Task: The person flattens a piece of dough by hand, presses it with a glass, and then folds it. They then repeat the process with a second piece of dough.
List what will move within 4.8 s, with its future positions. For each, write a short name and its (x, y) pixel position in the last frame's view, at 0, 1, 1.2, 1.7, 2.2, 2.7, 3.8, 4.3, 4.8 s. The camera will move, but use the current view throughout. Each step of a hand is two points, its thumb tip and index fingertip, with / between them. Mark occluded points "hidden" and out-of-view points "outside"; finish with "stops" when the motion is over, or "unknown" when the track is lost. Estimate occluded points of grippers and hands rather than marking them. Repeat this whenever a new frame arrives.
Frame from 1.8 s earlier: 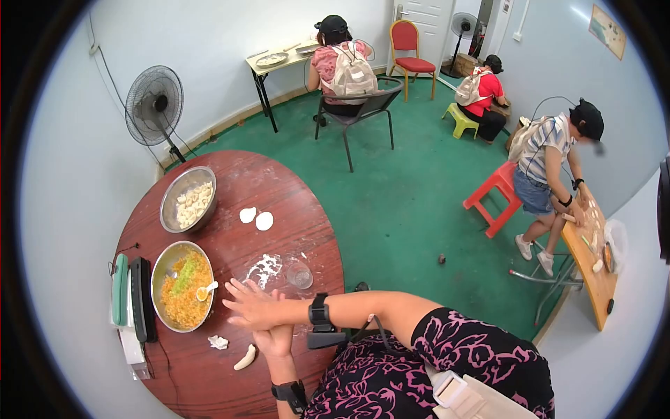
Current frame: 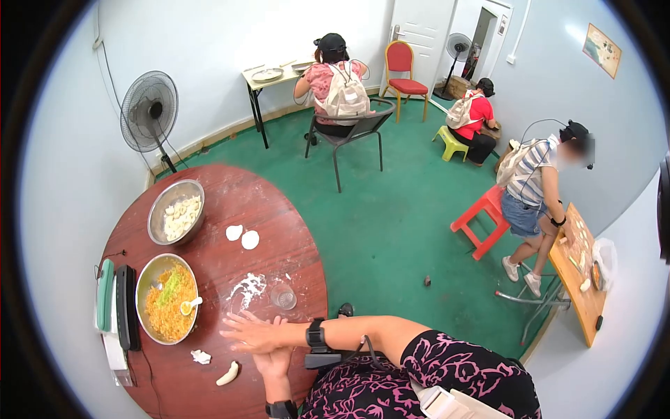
small round piece of dough: hidden (253, 346) (256, 346) (271, 348) (286, 332) (290, 329) (280, 332) (279, 337) (264, 336)
left hand: (262, 335)/(268, 317) (245, 344)/(249, 337) (246, 344)/(252, 337) (264, 350)/(271, 348) (266, 339)/(240, 333) (291, 347)/(267, 329) (287, 365)/(268, 348) (278, 350)/(244, 342) (276, 353)/(250, 340)
right hand: (238, 356)/(225, 338) (264, 322)/(258, 311) (262, 347)/(255, 337) (272, 352)/(267, 344) (284, 336)/(284, 334) (286, 332)/(286, 330) (276, 334)/(279, 332) (277, 338)/(280, 335) (261, 337)/(264, 331)

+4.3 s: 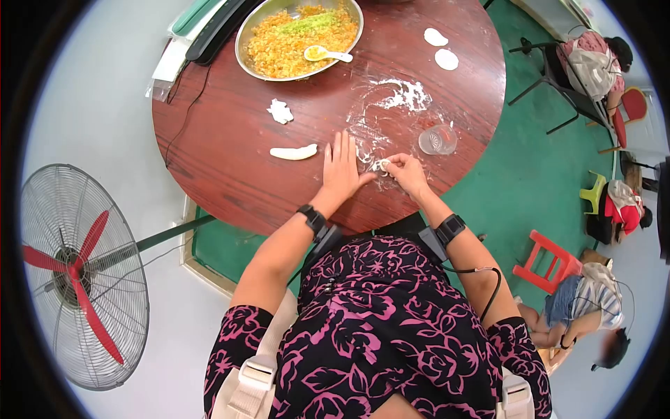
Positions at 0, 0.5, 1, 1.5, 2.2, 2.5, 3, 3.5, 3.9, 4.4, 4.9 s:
small round piece of dough: (384, 164) (371, 149) (372, 151) (373, 151) (373, 153) (373, 152) (374, 149) (372, 151) (371, 151) (372, 153) (370, 147)
left hand: (373, 176)/(349, 137) (370, 178)/(359, 141) (355, 142)/(347, 131) (370, 152)/(370, 130) (386, 190)/(377, 147) (385, 186)/(374, 144) (392, 177)/(375, 139) (381, 189)/(370, 150) (378, 172)/(365, 143) (371, 155)/(368, 147) (371, 149)/(371, 144)
right hand: (384, 164)/(388, 164) (371, 148)/(377, 146) (388, 166)/(388, 164) (396, 172)/(395, 172) (398, 165)/(397, 168) (398, 166)/(397, 168) unknown

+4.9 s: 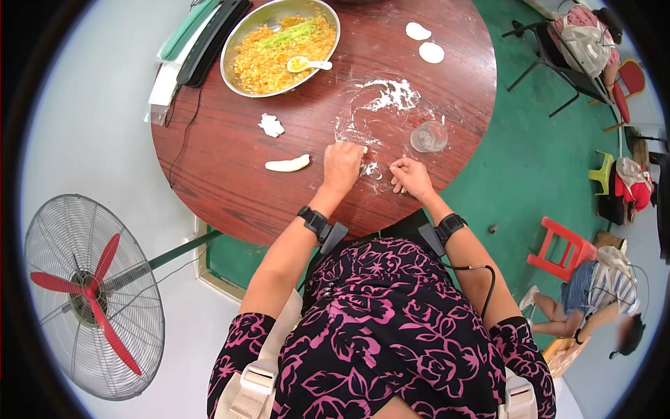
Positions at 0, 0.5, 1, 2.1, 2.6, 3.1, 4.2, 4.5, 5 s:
small round piece of dough: (362, 151) (362, 168) (369, 167) (374, 160) (365, 140) (357, 158) (360, 154) (359, 154) (364, 169)
left hand: (361, 153)/(361, 148) (366, 198)/(359, 166) (373, 203)/(368, 163) (381, 202)/(376, 162) (387, 172)/(366, 135) (373, 189)/(356, 153) (360, 156)/(350, 138) (359, 156)/(351, 149) (364, 179)/(366, 176)

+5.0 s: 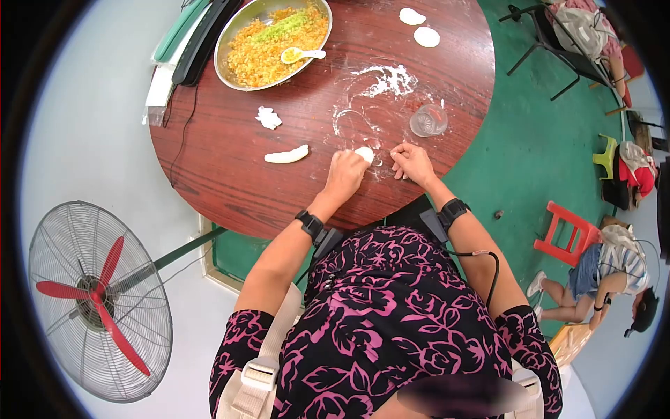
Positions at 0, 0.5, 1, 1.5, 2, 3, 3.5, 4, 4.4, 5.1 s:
small round piece of dough: (364, 156) (367, 156) (373, 154) (374, 156) (375, 156) (376, 158) (379, 153) (381, 127) stops
clear drinking glass: (428, 122) (428, 122) (428, 122) (428, 122) (428, 122) (428, 122) (432, 115) (414, 111) (379, 127) (382, 118)
left hand: (364, 166)/(366, 162) (376, 194)/(369, 156) (384, 195)/(373, 154) (386, 203)/(386, 161) (377, 206)/(378, 171) (378, 199)/(378, 167) (382, 193)/(382, 158) (388, 174)/(384, 136) (396, 184)/(384, 144) (395, 184)/(389, 145)

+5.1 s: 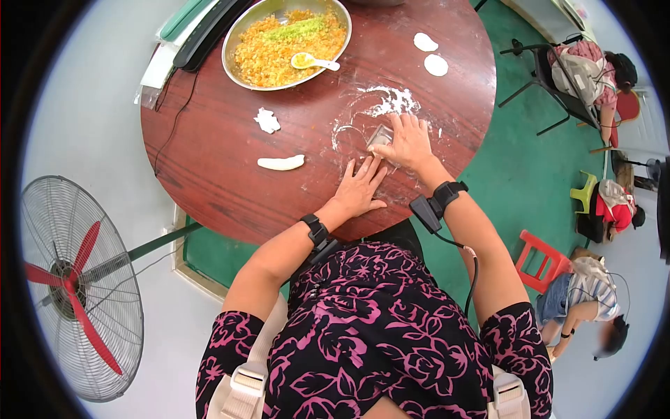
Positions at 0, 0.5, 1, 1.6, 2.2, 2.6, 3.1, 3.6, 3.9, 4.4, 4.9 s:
small round piece of dough: (378, 150) (380, 148) (381, 148) (382, 156) (380, 160) (381, 159) (383, 158) (385, 159) (390, 166) stops
clear drinking glass: (383, 140) (387, 139) (428, 149) (409, 155) (383, 154) (389, 145) (415, 146) (418, 156) (415, 158) (398, 156) (404, 150)
left hand: (385, 205)/(385, 167) (384, 203)/(384, 167) (382, 154)/(373, 138) (378, 158)/(372, 154) (372, 190)/(377, 168) (372, 191)/(379, 168) (378, 184)/(383, 163) (386, 157)/(380, 151) (383, 159)/(378, 154) (382, 198)/(385, 176) (382, 199)/(387, 175)
right hand: (371, 151)/(390, 117) (378, 154)/(396, 126) (420, 146)/(431, 141) (399, 154)/(418, 141) (368, 166)/(385, 136) (376, 138)/(398, 130) (403, 145)/(428, 133) (409, 153)/(426, 147) (406, 156)/(424, 146) (386, 166)/(407, 139) (390, 155)/(414, 142)

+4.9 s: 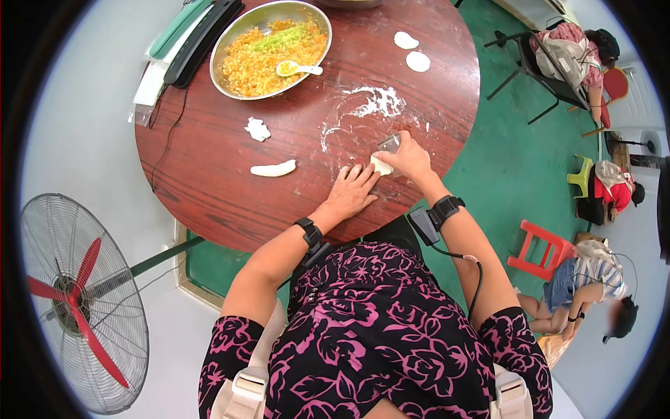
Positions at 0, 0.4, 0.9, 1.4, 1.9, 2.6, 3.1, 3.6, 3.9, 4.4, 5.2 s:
small round piece of dough: (382, 164) (377, 151) (377, 152) (379, 152) (377, 159) (377, 159) (377, 161) (375, 161) (377, 161) (373, 157) (374, 154)
clear drinking glass: (393, 147) (422, 158) (385, 146) (395, 144) (414, 154) (379, 157) (408, 155) (374, 144) (376, 156) (401, 147) (379, 147)
left hand: (375, 197)/(378, 172) (384, 188)/(380, 161) (372, 186)/(367, 155) (373, 183)/(370, 153) (385, 186)/(375, 158) (363, 188)/(365, 165) (375, 200)/(378, 173) (378, 211)/(377, 179) (376, 210)/(376, 179) (378, 199)/(378, 170) (368, 201)/(369, 171)
right hand: (379, 153)/(402, 138) (413, 148)/(423, 148) (376, 153)/(398, 137) (385, 148)/(405, 137) (404, 146)/(415, 145) (366, 162)/(390, 147) (395, 148)/(415, 141) (367, 160)/(372, 127) (371, 171)/(381, 138) (391, 148)/(404, 137) (373, 156)/(392, 138)

